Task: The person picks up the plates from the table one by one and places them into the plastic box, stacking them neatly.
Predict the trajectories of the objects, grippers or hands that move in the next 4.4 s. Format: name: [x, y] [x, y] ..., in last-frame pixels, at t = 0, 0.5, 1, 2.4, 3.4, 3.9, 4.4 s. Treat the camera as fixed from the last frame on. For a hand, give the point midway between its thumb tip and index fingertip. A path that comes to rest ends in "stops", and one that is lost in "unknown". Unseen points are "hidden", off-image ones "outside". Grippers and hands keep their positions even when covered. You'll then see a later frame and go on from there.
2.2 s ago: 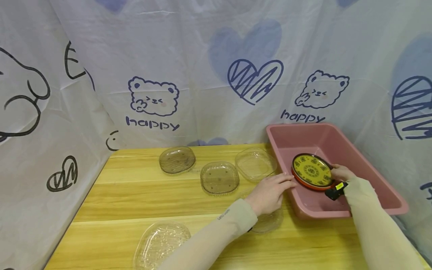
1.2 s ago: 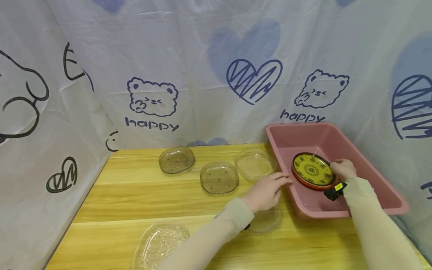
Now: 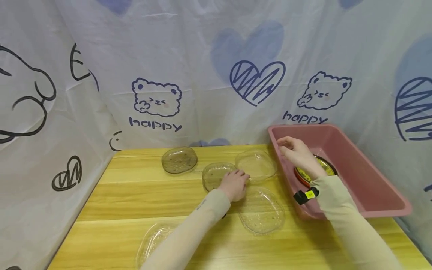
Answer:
clear plastic plate: [257, 167] [248, 172] [235, 177] [233, 178] [234, 172] stops
smoky brown square plate: [220, 178] [210, 180] [196, 185] stops
left hand: [245, 178] [233, 178] [221, 178] [217, 169] [216, 162] [214, 163] [212, 162]
right hand: [274, 145] [259, 148] [247, 154] [244, 162] [247, 162] [247, 161] [250, 160]

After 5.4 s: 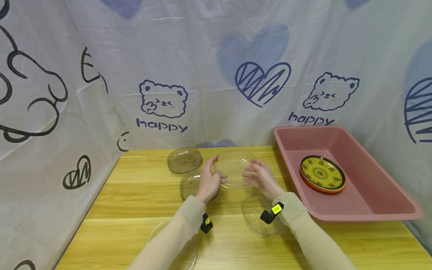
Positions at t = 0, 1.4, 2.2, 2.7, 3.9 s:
clear plastic plate: [236, 169] [240, 168] [264, 150] [293, 146] [318, 153]
left hand: [217, 162] [215, 157] [232, 156] [251, 158] [287, 184]
right hand: [248, 162] [254, 163] [277, 147] [299, 145] [328, 152]

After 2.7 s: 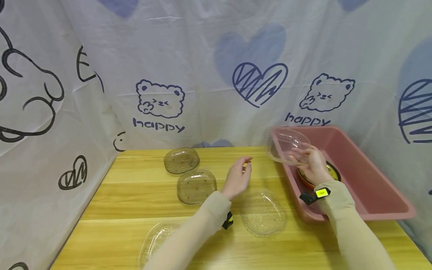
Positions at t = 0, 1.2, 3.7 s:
clear plastic plate: [290, 146] [315, 153] hidden
left hand: [248, 159] [284, 184] [284, 187]
right hand: [295, 146] [325, 152] unknown

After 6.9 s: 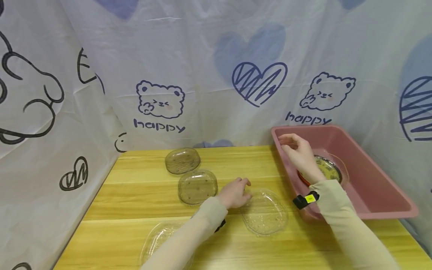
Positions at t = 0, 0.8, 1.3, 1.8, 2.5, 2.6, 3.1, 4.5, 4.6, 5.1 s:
clear textured plastic plate: [265, 212] [264, 212] [258, 210] [254, 206] [252, 207] [251, 206] [244, 203] [237, 174] [238, 172] [239, 168]
left hand: [248, 187] [242, 194] [236, 192] [234, 190] [234, 191] [234, 190] [228, 185] [218, 166] [218, 165] [222, 164]
right hand: [277, 141] [260, 154] [253, 162] [253, 167] [254, 168] [254, 169] [251, 170] [251, 165] stops

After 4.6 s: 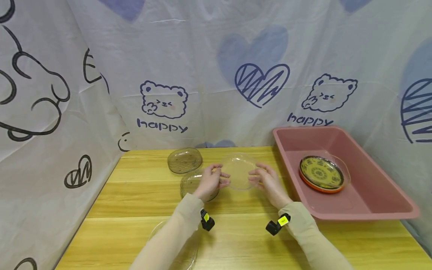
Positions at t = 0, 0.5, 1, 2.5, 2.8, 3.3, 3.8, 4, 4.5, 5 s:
clear textured plastic plate: [240, 172] [242, 167] [245, 165] [262, 152] [273, 148] [295, 144] [308, 144] [312, 145] [316, 147] [324, 153]
left hand: [220, 165] [224, 164] [227, 165] [238, 160] [249, 162] [270, 171] [285, 181] [288, 184] stops
right hand: [253, 165] [254, 165] [255, 165] [273, 152] [283, 149] [302, 147] [315, 148] [318, 149] [322, 151] [333, 154]

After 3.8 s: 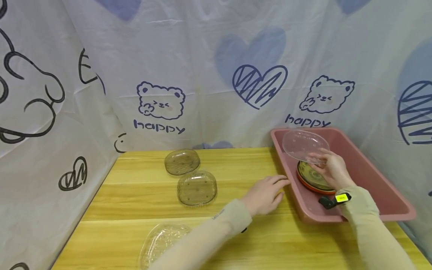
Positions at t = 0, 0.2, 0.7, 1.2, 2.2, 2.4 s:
clear textured plastic plate: [306, 146] [310, 147] [314, 149] [322, 154] [323, 166] [324, 166]
left hand: [282, 183] [285, 186] stops
right hand: [312, 150] [316, 151] [320, 153] [330, 155] [332, 162] [332, 162]

